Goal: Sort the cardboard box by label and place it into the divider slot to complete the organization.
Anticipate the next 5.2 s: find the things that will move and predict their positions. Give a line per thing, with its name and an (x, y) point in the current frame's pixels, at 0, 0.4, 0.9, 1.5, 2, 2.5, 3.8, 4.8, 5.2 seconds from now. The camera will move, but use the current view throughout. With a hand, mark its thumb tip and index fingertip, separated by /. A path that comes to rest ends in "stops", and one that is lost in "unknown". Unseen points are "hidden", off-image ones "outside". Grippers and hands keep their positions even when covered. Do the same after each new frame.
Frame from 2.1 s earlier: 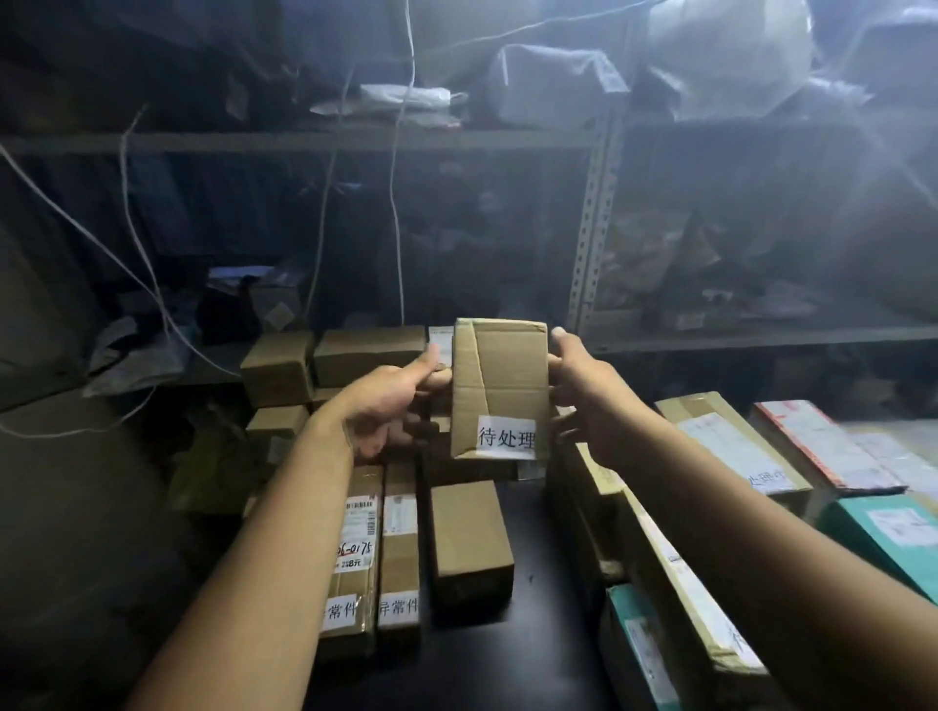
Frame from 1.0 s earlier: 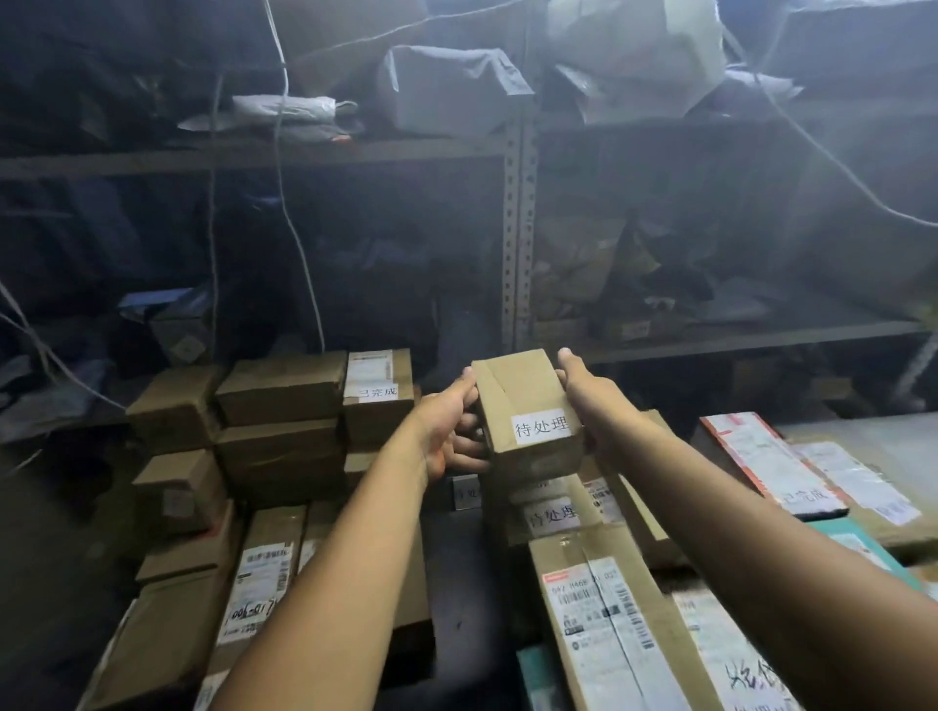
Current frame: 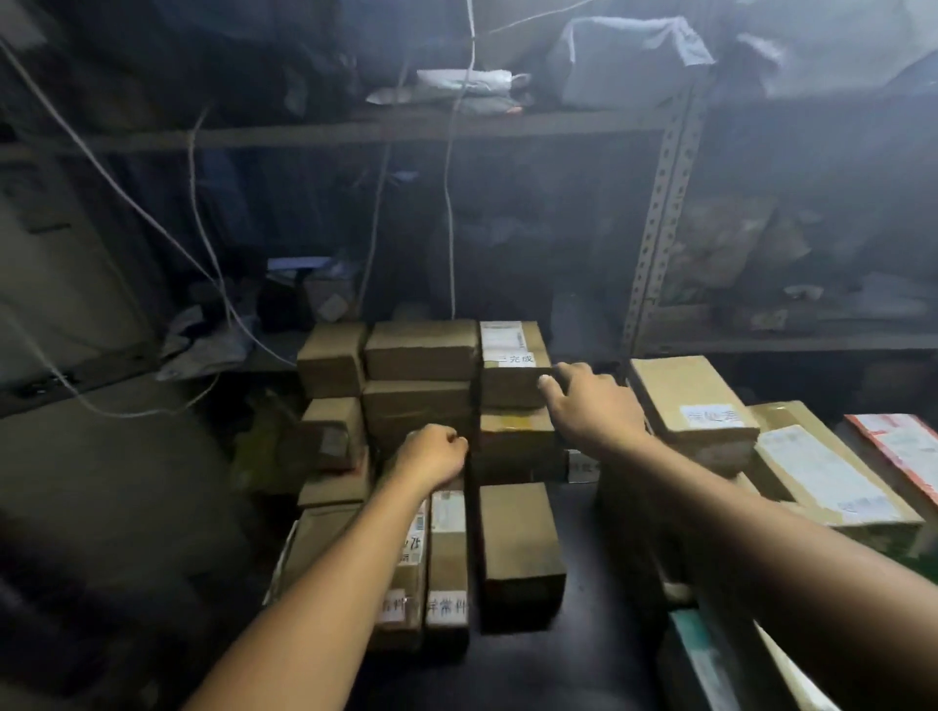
crumpled cardboard box labeled 待处理: (315, 545) (315, 545) (322, 559) (310, 577) (300, 442) (319, 325) (449, 350) (450, 328) (494, 259)
left hand: (461, 437)/(463, 447) (330, 495)/(331, 495) (298, 551)/(294, 565) (277, 535)/(262, 563) (247, 407)/(249, 440) (212, 291)/(278, 321) (395, 370)/(396, 300) (307, 274)/(405, 283) (281, 306)/(366, 309)
right hand: (541, 374)/(549, 370) (401, 462)/(413, 470) (339, 546)/(346, 564) (342, 521)/(340, 552) (321, 420)/(318, 421) (364, 361)/(360, 311) (500, 282)/(451, 312) (436, 339)/(473, 220) (520, 251)/(530, 250)

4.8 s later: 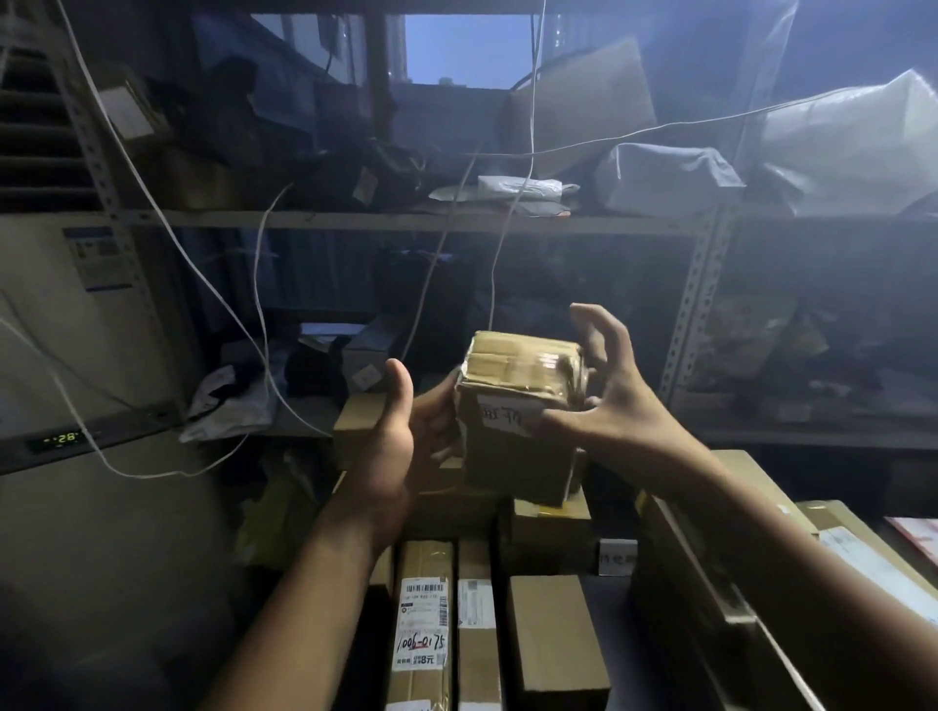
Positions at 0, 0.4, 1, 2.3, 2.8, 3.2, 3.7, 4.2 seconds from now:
crumpled cardboard box labeled 待处理: (520, 416) (556, 350) (488, 369) (666, 429) (872, 583) (879, 639) (858, 632) (858, 632)
left hand: (398, 362)/(482, 372) (358, 386)/(432, 391) (363, 378)/(469, 383) (572, 357)/(627, 381) (788, 478)/(853, 549) (844, 570)/(820, 575) (728, 565)/(707, 570) (542, 444)/(537, 458)
right hand: (521, 432)/(555, 320) (601, 352)/(596, 345) (510, 410)/(567, 329) (773, 380)/(702, 406) outside/(920, 556) outside (920, 564)/(891, 590) (668, 414)/(650, 422)

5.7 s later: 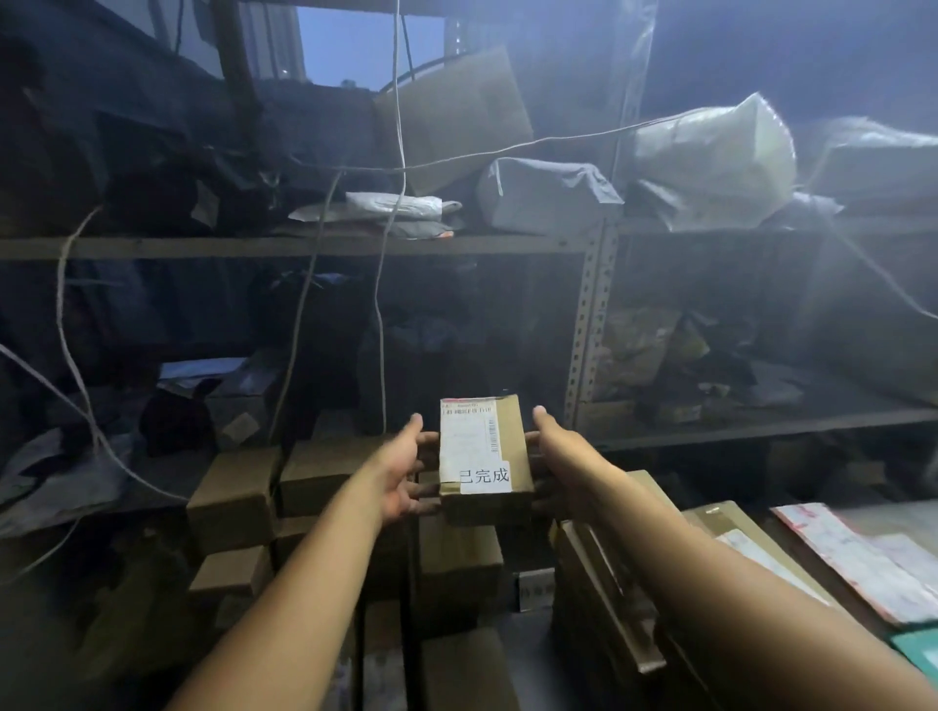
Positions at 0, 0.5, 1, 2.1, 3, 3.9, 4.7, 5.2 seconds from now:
small cardboard box labeled 已完成: (484, 456) (614, 396) (848, 459) (830, 540) (843, 524) stops
cardboard box with shipping label, marked 处理中: (469, 673) (469, 673) (469, 673) (469, 673) (469, 673) (474, 703) (466, 529) (436, 480)
left hand: (421, 416)/(449, 443) (578, 357)/(609, 386) (897, 424)/(912, 463) (864, 493)/(822, 471) (428, 529)/(406, 519) (448, 685)/(450, 710) (396, 498)/(401, 524) (315, 453)/(355, 454)
right hand: (536, 413)/(510, 456) (723, 350)/(671, 392) outside outside/(915, 469) (582, 490)/(568, 471) (505, 692)/(505, 697) (527, 497)/(526, 522) (521, 445)/(487, 471)

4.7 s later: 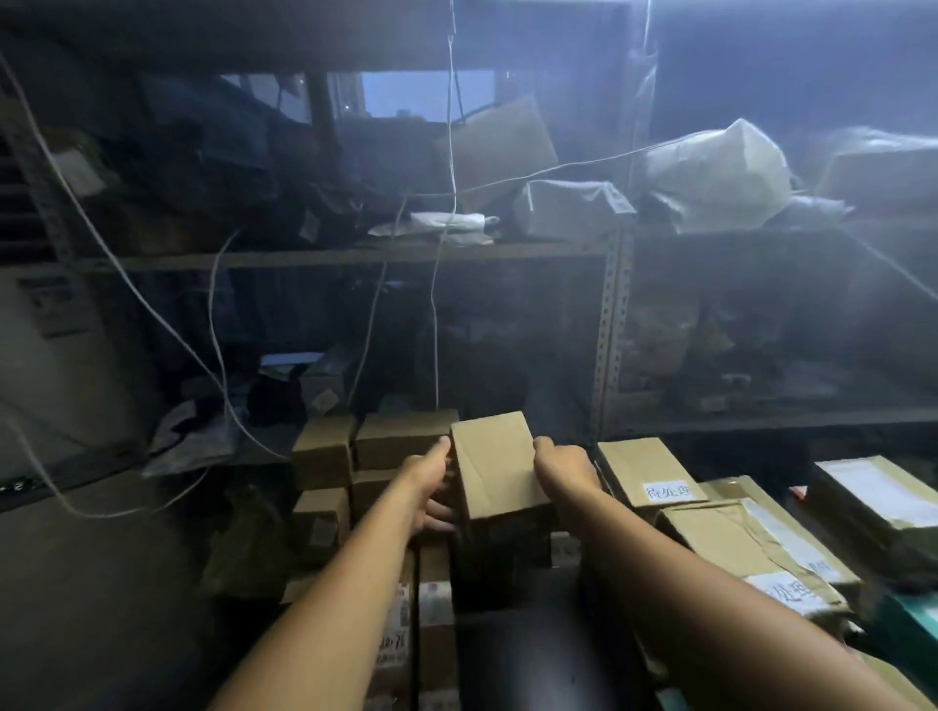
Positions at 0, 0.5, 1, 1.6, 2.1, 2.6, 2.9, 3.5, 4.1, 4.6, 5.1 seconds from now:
cardboard box with shipping label, marked 处理中: (500, 472) (472, 424) (462, 438) (451, 429) (448, 445) outside outside (490, 609) (443, 571) (564, 491) outside
left hand: (446, 437)/(449, 463) (393, 388)/(417, 400) (403, 409)/(419, 408) (417, 439)/(419, 411) (408, 435)/(415, 405) (455, 603)/(474, 569) (392, 697)/(409, 668) (419, 603)/(456, 612) (375, 536)/(423, 548) (478, 443)/(533, 469) outside
right hand: (546, 439)/(547, 464) (539, 393)/(515, 419) (533, 404)/(501, 438) (488, 415)/(483, 386) (475, 397)/(505, 385) (441, 622)/(469, 566) outside/(508, 676) (527, 581)/(494, 598) (491, 529)/(474, 537) (614, 457)/(583, 478) outside

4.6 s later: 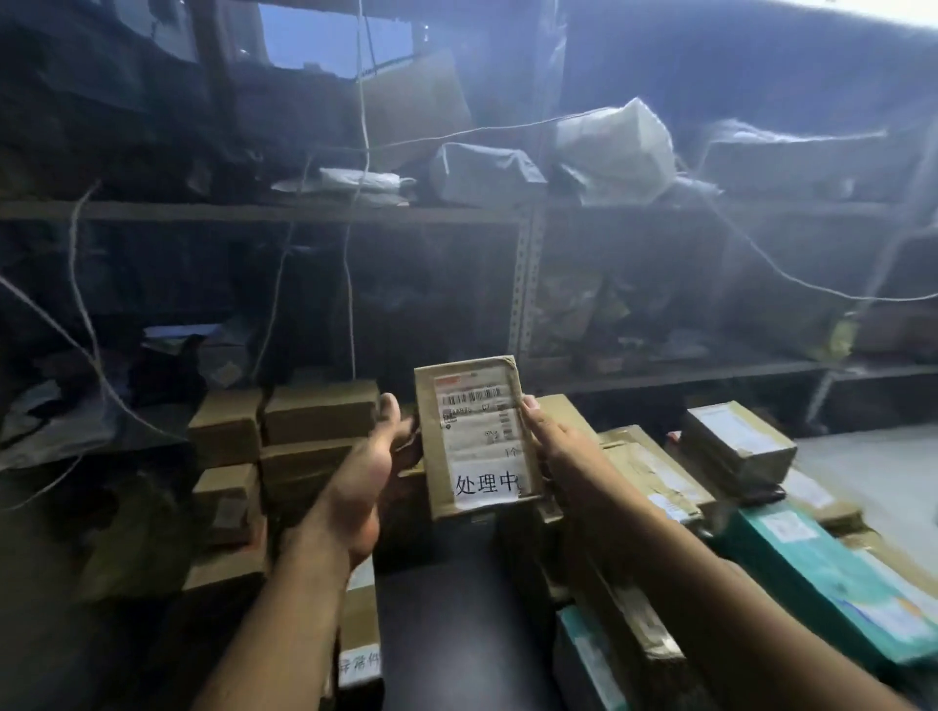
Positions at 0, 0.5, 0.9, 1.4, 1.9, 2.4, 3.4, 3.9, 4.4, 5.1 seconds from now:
cardboard box with shipping label, marked 处理中: (476, 437) outside outside (779, 556) (749, 562) (742, 559) (742, 559) (742, 559) hidden hidden
left hand: (394, 398)/(449, 422) (832, 377)/(807, 395) (897, 474)/(936, 515) (730, 517)/(737, 536) (714, 529)/(703, 539) (770, 451)/(741, 458) (383, 694)/(337, 648) (320, 625)/(292, 602) (373, 495)/(356, 487) (399, 474)/(398, 491)
right hand: (521, 404)/(494, 425) outside/(923, 451) outside (805, 519)/(783, 545) (780, 535)/(768, 543) (812, 441)/(784, 444) (527, 560)/(524, 542) (443, 538)/(449, 540) (446, 461)/(456, 462) (458, 457)/(455, 474)

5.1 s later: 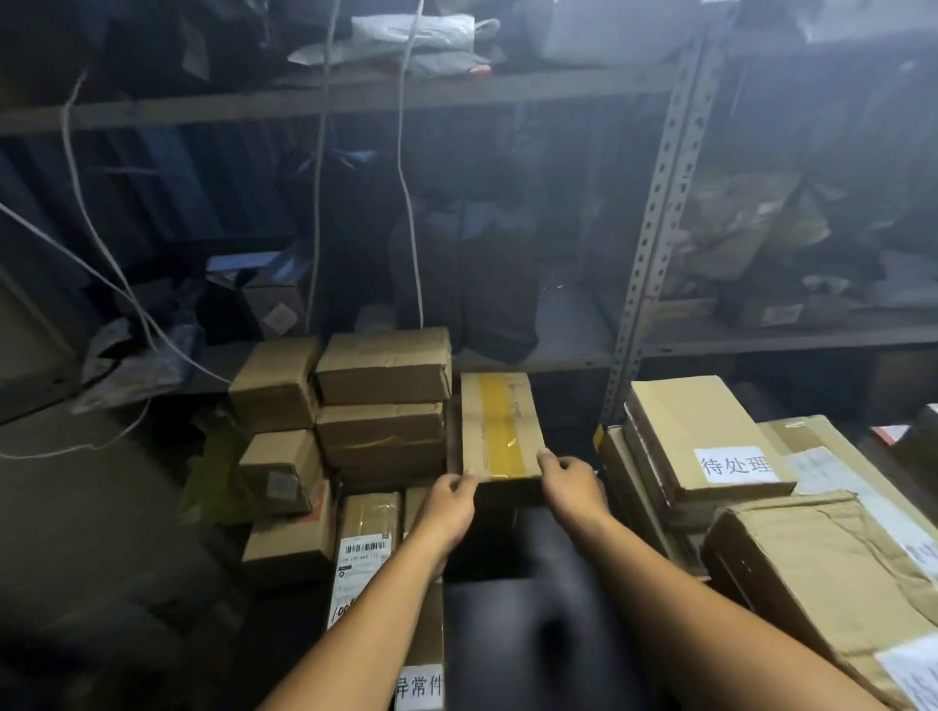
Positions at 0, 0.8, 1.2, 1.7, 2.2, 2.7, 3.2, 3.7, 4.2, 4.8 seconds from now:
yellow-taped cardboard box labeled 处理中: (501, 432) (515, 431) (493, 344) (438, 344) (451, 408) (431, 368) (408, 490) (423, 360) (434, 315) (505, 336)
left hand: (469, 464)/(469, 478) (485, 435)/(477, 432) (459, 406)/(432, 355) (361, 364)/(401, 377) (348, 395)/(379, 376) (365, 410)/(380, 390) (307, 494)/(339, 435) (190, 319)/(232, 310) (301, 324)/(335, 345) (366, 430)/(456, 405)
right hand: (547, 449)/(542, 470) (573, 418)/(559, 432) (571, 334)/(555, 357) (532, 321)/(497, 366) (455, 363)/(452, 380) (435, 388)/(470, 323) (417, 458)/(410, 374) (444, 362)/(451, 326) (509, 351)/(480, 310) (853, 371)/(635, 389)

